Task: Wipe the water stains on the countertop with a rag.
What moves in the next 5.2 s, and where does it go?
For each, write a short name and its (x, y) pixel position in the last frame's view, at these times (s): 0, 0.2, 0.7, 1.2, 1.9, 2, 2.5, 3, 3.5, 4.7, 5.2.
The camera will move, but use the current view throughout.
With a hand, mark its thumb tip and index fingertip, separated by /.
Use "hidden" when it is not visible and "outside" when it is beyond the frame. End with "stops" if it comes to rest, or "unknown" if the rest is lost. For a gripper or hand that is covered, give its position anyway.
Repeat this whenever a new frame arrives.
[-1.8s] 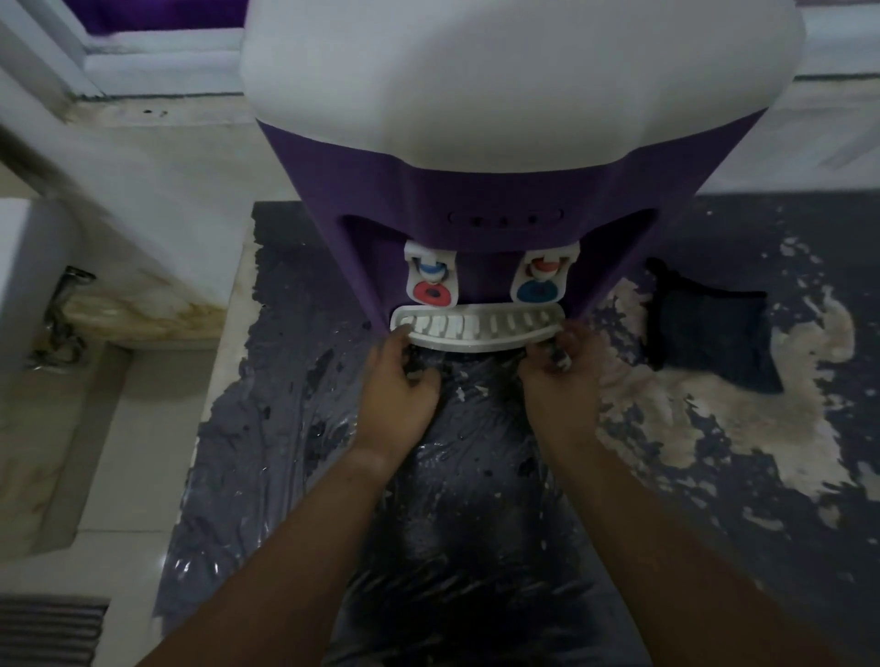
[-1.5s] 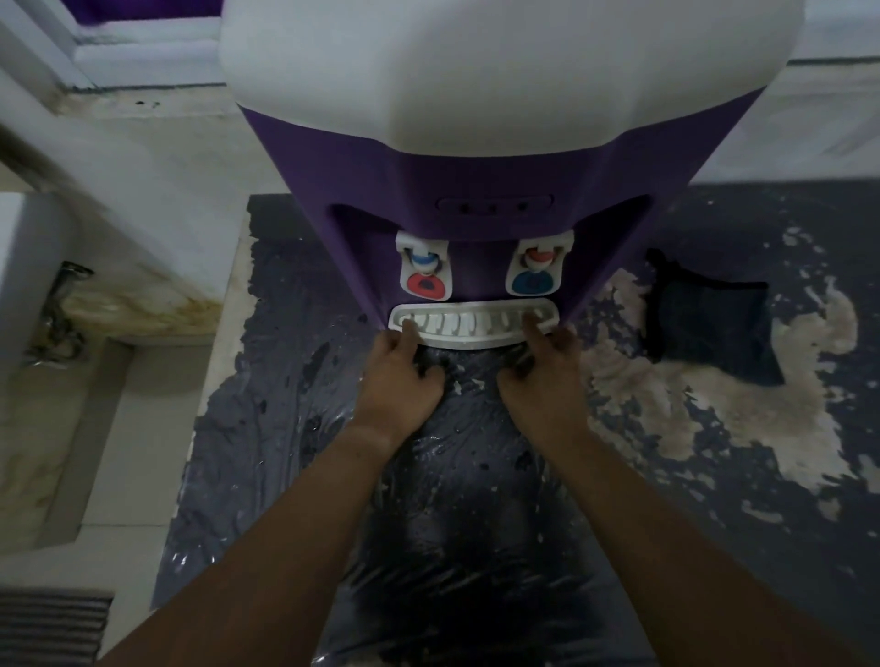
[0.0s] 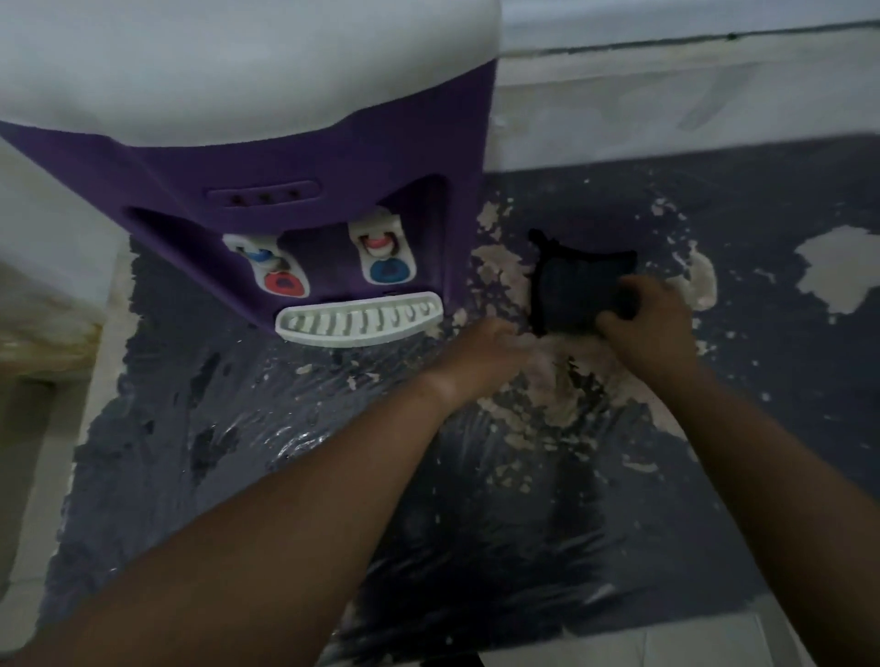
dark gray rag: (583, 290) (590, 289) (580, 319) (513, 375) (389, 371) (365, 376) (137, 431) (400, 404) (110, 494) (197, 395) (206, 443)
left hand: (540, 349)/(527, 345) (550, 330)/(536, 309) (546, 323)/(540, 331) (492, 378)/(496, 359) (200, 486)/(190, 435) (198, 488)/(188, 437) (180, 494)/(161, 439) (181, 496)/(168, 440) (113, 505)/(86, 453) (81, 522)/(64, 478) (63, 529)/(65, 482)
right hand: (600, 314)/(622, 280) (618, 315)/(655, 290) (591, 333)/(593, 345) (508, 355)/(538, 345) (397, 373)/(417, 342) (378, 375)/(398, 345) (166, 438)/(146, 404) (405, 394)/(428, 364) (155, 497)/(120, 477) (223, 410)/(224, 372) (246, 446)/(233, 411)

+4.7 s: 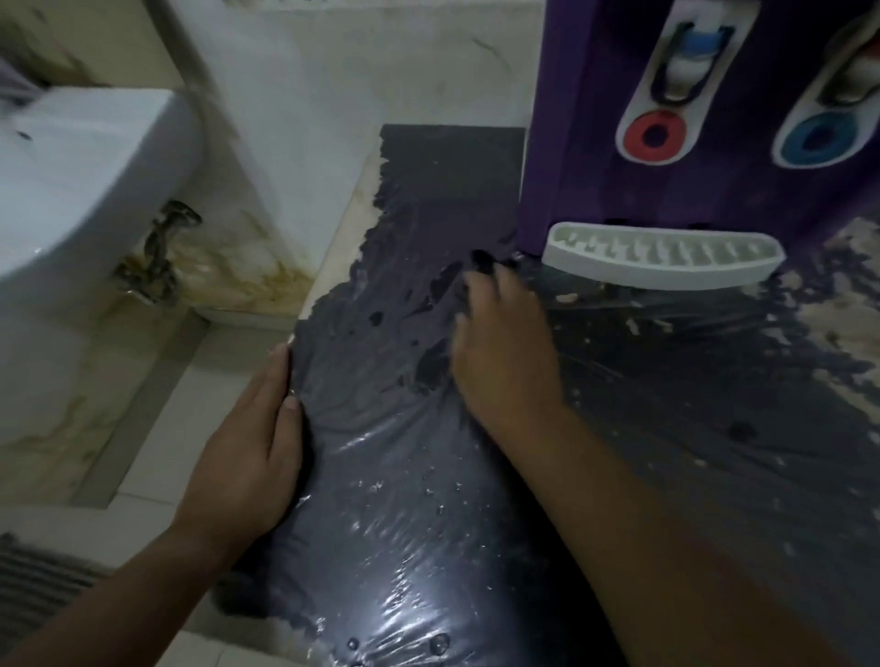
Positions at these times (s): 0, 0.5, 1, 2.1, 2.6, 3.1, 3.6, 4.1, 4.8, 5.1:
dark gray rag: (483, 267) (497, 319) (513, 325) (437, 325) outside (471, 264) (604, 490) (637, 307) (670, 306) (419, 326)
left hand: (295, 394)/(288, 341) (276, 395)/(286, 347) (285, 404)/(286, 348) (400, 338)/(388, 290) (413, 343)/(396, 297) (381, 323)/(351, 276) (409, 349)/(388, 300) (408, 347)/(391, 297) (400, 342)/(393, 297) (395, 324)/(383, 285)
right hand: (468, 317)/(475, 275) (494, 364)/(485, 318) (505, 386)/(508, 337) (427, 390)/(421, 345) outside (461, 312)/(460, 273) (622, 554)/(587, 514) (601, 368)/(612, 328) (629, 356)/(645, 320) (420, 390)/(414, 349)

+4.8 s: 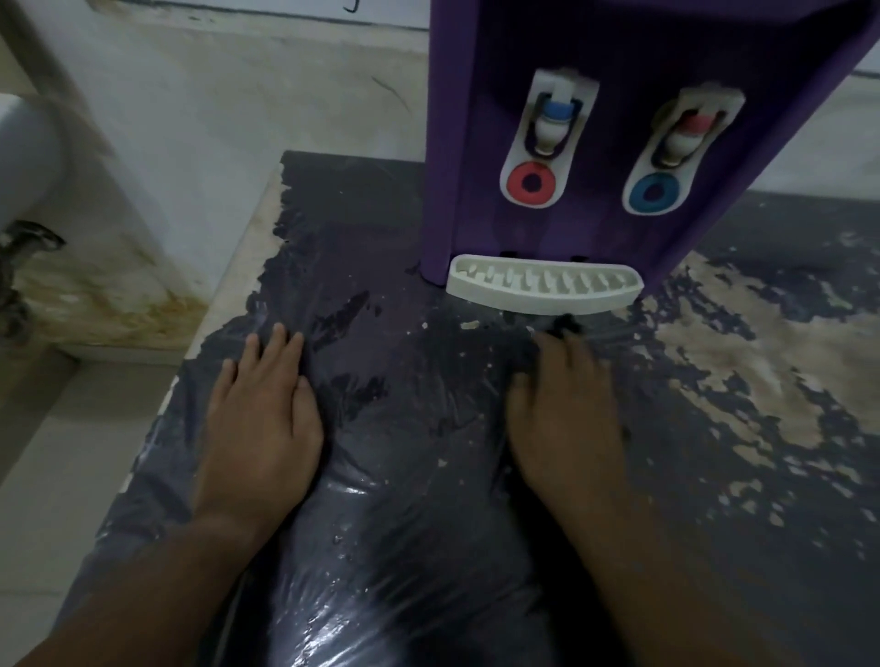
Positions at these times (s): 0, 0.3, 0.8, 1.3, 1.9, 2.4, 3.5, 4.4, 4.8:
dark gray rag: (557, 331) (323, 361) (734, 407) (375, 305) (653, 390) (349, 500) (225, 413) (301, 352) (547, 421)
left hand: (302, 379)/(295, 332) (294, 362)/(283, 320) (318, 378)/(297, 329) (286, 361)/(271, 315) (308, 374)/(285, 330) (308, 373)/(301, 335) (236, 301)/(267, 293) (275, 406)/(281, 345) (357, 418)/(367, 372)
right hand: (526, 379)/(538, 344) (325, 428)/(318, 385) (716, 423)/(723, 391) (359, 358)/(365, 320) (649, 412)/(643, 369) (359, 541)/(357, 468) (162, 510)/(151, 454) (290, 399)/(285, 351) (555, 457)/(548, 373)

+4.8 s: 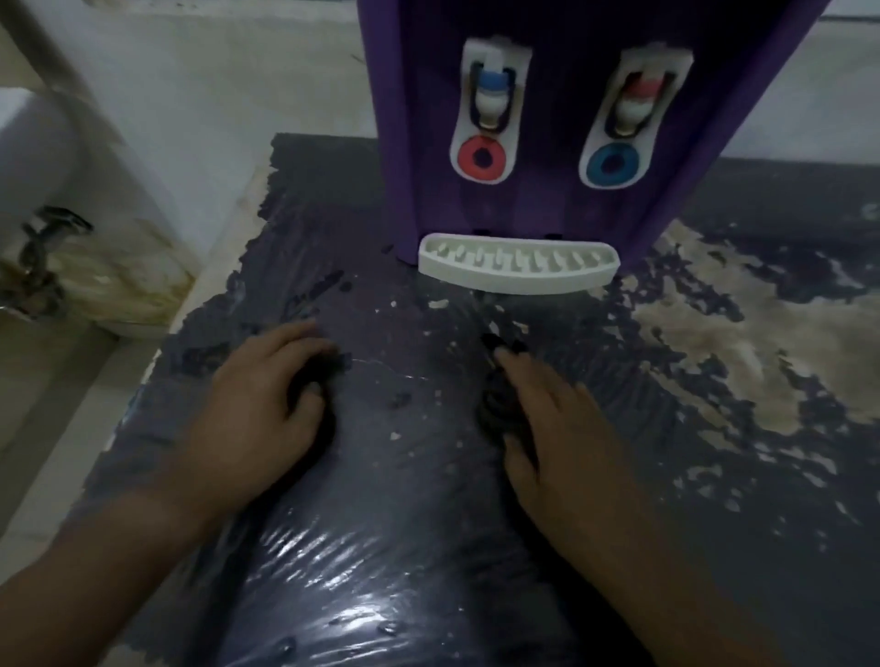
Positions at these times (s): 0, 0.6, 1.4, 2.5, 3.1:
dark gray rag: (500, 399) (599, 426) (698, 483) (857, 423) (811, 294)
left hand: (315, 391)/(331, 348) (588, 469)/(611, 374) (639, 431)/(623, 416) (853, 396)/(807, 382) (748, 293)/(741, 230)
right hand: (507, 434)/(503, 352) (642, 463)/(641, 441) (774, 476)/(732, 402) outside/(879, 400) (875, 285)/outside

